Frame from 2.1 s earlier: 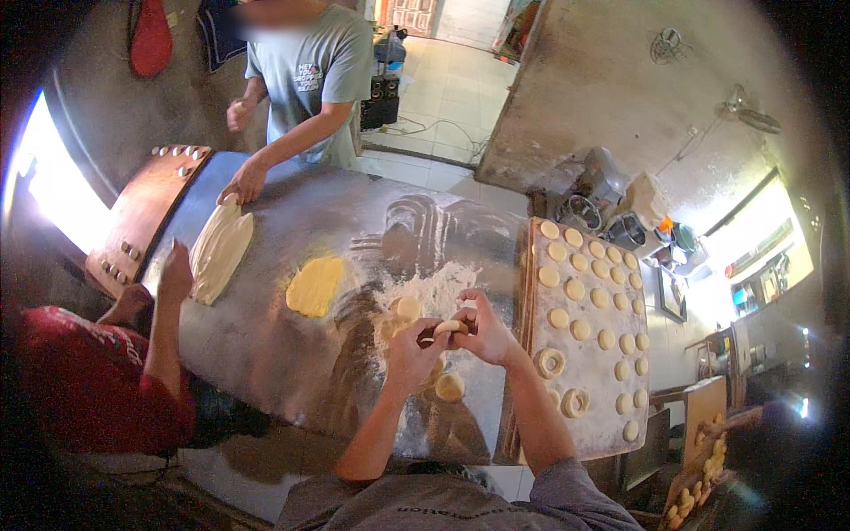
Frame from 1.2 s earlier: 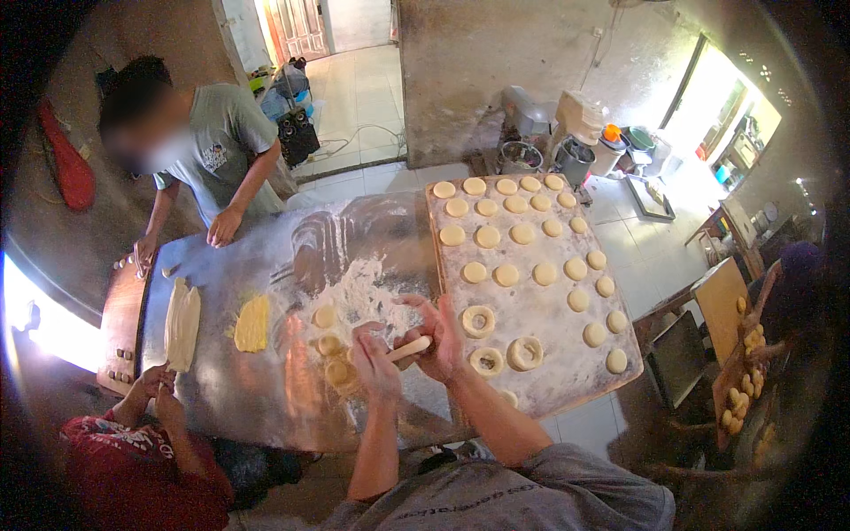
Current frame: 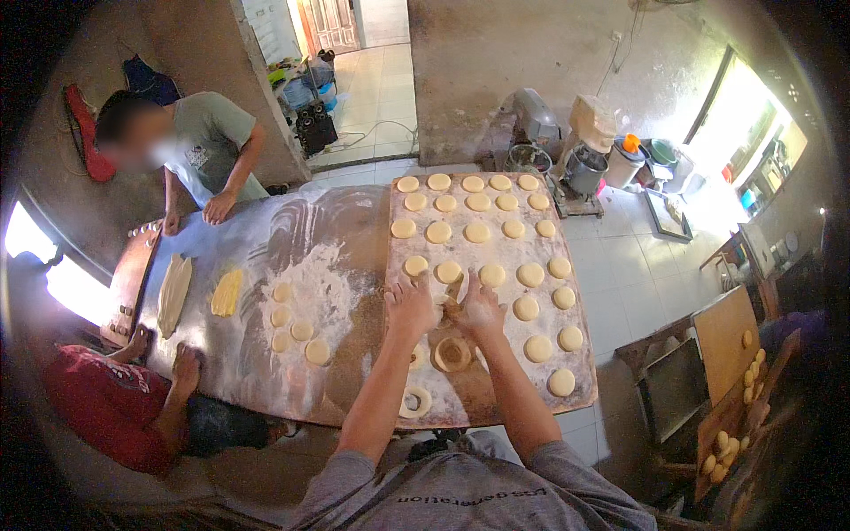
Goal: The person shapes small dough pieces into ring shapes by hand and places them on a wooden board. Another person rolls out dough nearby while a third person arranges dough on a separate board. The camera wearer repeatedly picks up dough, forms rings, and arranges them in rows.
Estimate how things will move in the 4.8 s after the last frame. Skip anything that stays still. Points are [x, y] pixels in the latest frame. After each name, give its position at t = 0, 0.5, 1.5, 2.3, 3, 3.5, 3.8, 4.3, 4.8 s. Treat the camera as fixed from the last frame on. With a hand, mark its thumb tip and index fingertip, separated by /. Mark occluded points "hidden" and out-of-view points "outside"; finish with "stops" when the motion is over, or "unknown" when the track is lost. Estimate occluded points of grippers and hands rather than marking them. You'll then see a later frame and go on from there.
round dough piece: [449, 272] [446, 273] hidden hidden [296, 312] stops
round dough piece: [491, 275] [489, 276] [303, 290] [266, 302] [372, 365] [469, 393] [472, 382] [453, 393] hidden
left hand: [439, 303]/[418, 273] [446, 278]/[430, 258] [295, 297]/[293, 294] [283, 310]/[272, 289] [362, 338]/[378, 337] [454, 353]/[461, 342] [458, 345]/[443, 328] [448, 399]/[439, 350] [525, 348]/[519, 334]
right hand: [446, 308]/[475, 269] [488, 277]/[505, 267] [313, 285]/[312, 272] [289, 308]/[289, 286] [412, 343]/[391, 323] [484, 379]/[477, 340] [474, 353]/[494, 333] [458, 393]/[481, 352] [568, 377]/[584, 369]

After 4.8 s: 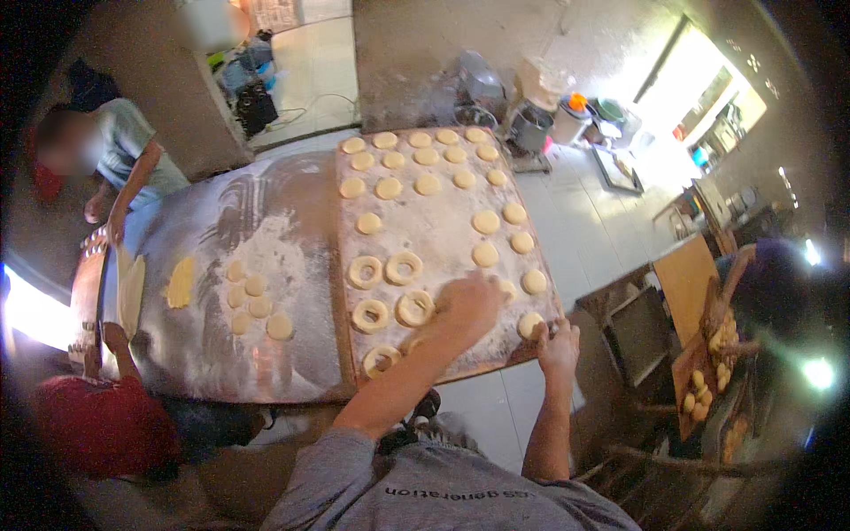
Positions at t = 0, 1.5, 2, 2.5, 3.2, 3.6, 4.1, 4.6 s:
round dough piece: [502, 289] [293, 291] stops
round dough piece: [531, 325] [257, 268] [261, 292] [375, 291] [492, 340] [477, 344] stops
round dough piece: [279, 325] [279, 325] [279, 325] [279, 325] [279, 325] [279, 325] [279, 325] [273, 298]
left hand: [498, 298]/[490, 285] [263, 279]/[262, 273] [257, 288]/[246, 266] [364, 288]/[368, 281] [485, 303]/[480, 304] [471, 330]/[461, 291] [318, 336]/[307, 319] [273, 307]/[270, 299]
right hand: [544, 326]/[558, 318] [273, 278]/[275, 252] [286, 272]/[285, 256] [407, 288]/[387, 268] [509, 303]/[496, 287] [480, 335]/[511, 297] [327, 301]/[333, 296] [272, 303]/[280, 285]

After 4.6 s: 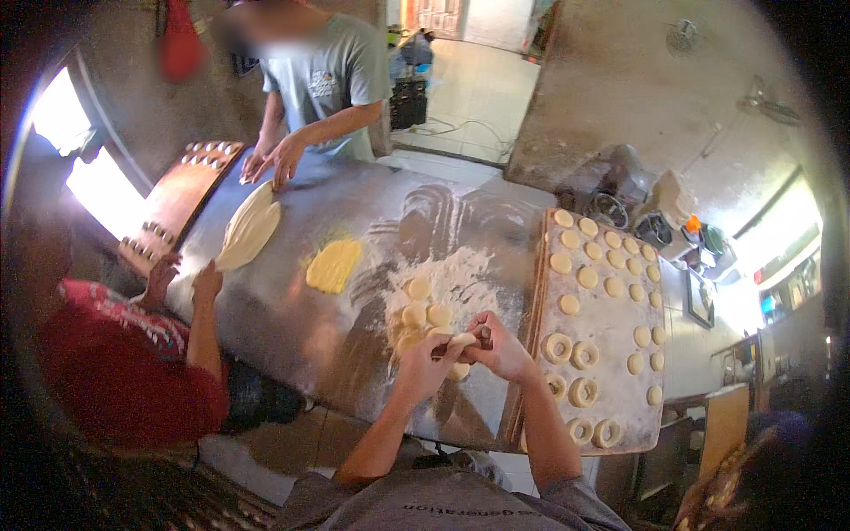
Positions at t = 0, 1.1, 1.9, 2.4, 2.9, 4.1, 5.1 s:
round dough piece: [457, 369] [457, 369] [457, 369] [457, 369] [457, 369] [462, 362] [666, 425]
round dough piece: [462, 341] [572, 397] [656, 436] [633, 420] hidden [634, 432] [634, 432]
left hand: [458, 350]/[449, 338] [557, 365]/[559, 359] [663, 415]/[654, 403] [623, 423]/[634, 386] [596, 414]/[605, 380] [448, 351]/[454, 335] [668, 401]/[663, 394]
right hand: [462, 347]/[470, 329] [596, 389]/[574, 363] [670, 419]/[666, 399] [625, 422]/[654, 404] [619, 409]/[638, 387] [478, 348]/[472, 333] [670, 413]/[665, 394]

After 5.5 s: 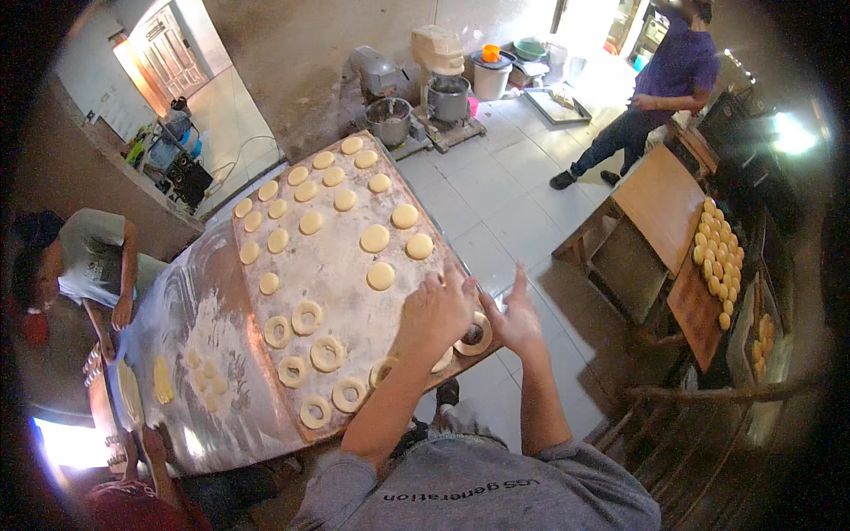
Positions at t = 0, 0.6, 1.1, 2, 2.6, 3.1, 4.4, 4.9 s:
round dough piece: [380, 275] [380, 275] [263, 359] hidden hidden [232, 406] [232, 406] [222, 411]
round dough piece: [441, 285] [441, 285] [295, 329] [207, 366] [222, 372] [289, 352] [366, 332] [366, 332]
left hand: [469, 285]/[447, 259] [427, 293]/[407, 267] [281, 358]/[266, 349] [224, 371]/[216, 361] [208, 357]/[224, 344] [284, 331]/[297, 326] [293, 373]/[267, 354] [228, 420]/[226, 415]
right hand: [486, 298]/[508, 271] [472, 301]/[487, 274] [311, 329]/[307, 308] [220, 350]/[212, 330] [209, 352]/[210, 338] [307, 321]/[288, 316] [301, 357]/[302, 331] [228, 413]/[227, 398]

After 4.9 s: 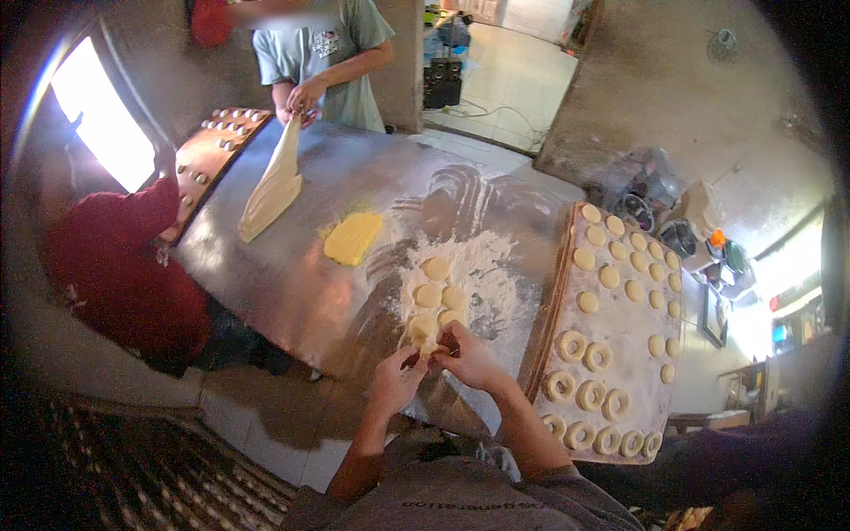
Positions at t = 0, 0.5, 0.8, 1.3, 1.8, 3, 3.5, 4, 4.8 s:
round dough piece: [428, 348] [448, 340] [500, 341] [628, 406] [657, 411] [639, 409] stops
round dough piece: [656, 345] [656, 345] [656, 345] [656, 345] [656, 345] [503, 326] [471, 338] stops
round dough piece: [667, 373] [667, 373] [667, 373] [667, 373] [667, 373] [537, 308] [471, 284] [479, 312] [645, 392]
left hand: [427, 362]/[420, 351] [434, 329]/[429, 316] [484, 327]/[486, 323] [612, 365]/[607, 364] [663, 389]/[652, 378] [513, 343]/[514, 326] [467, 300]/[462, 289] [474, 316]/[471, 291] [637, 367]/[635, 363]
right hand: [434, 356]/[443, 341] [466, 334]/[455, 309] [499, 338]/[504, 300] [645, 398]/[639, 363] [665, 392]/[663, 376] [541, 309]/[545, 291] [479, 293]/[487, 279] [503, 308]/[491, 287] [667, 380]/[644, 349]

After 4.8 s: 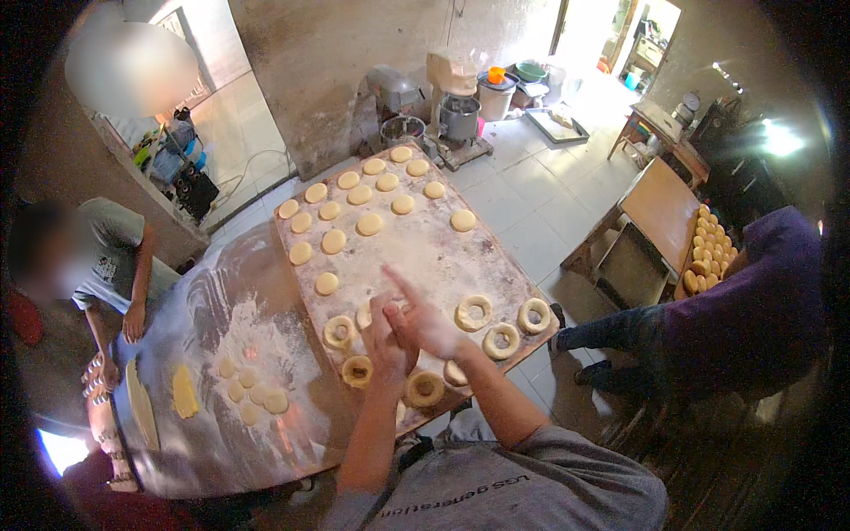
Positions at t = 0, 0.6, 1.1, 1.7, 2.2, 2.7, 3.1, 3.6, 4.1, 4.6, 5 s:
round dough piece: [402, 325] [527, 271] [507, 291] [505, 287] stops
round dough piece: [462, 219] [462, 219] [462, 219] [424, 220] [255, 356] [230, 380] [230, 389] [326, 331] [413, 279] [414, 280] [407, 289]
left hand: [386, 305]/[393, 297] [510, 253]/[501, 249] [501, 282]/[485, 251] [340, 345]/[329, 329] [263, 396]/[258, 390] [244, 382]/[230, 367] [228, 384]/[232, 366] [302, 319]/[308, 306] [397, 262]/[391, 259] [406, 288]/[376, 254] [355, 348]/[319, 323]
right hand: [420, 289]/[394, 274] [543, 246]/[518, 225] [508, 283]/[526, 245] [419, 225]/[423, 209] [268, 348]/[266, 334] [247, 368]/[233, 338] [238, 365]/[239, 343] [327, 295]/[315, 280] [427, 243]/[405, 236] [414, 282]/[416, 240] [354, 334]/[350, 312]

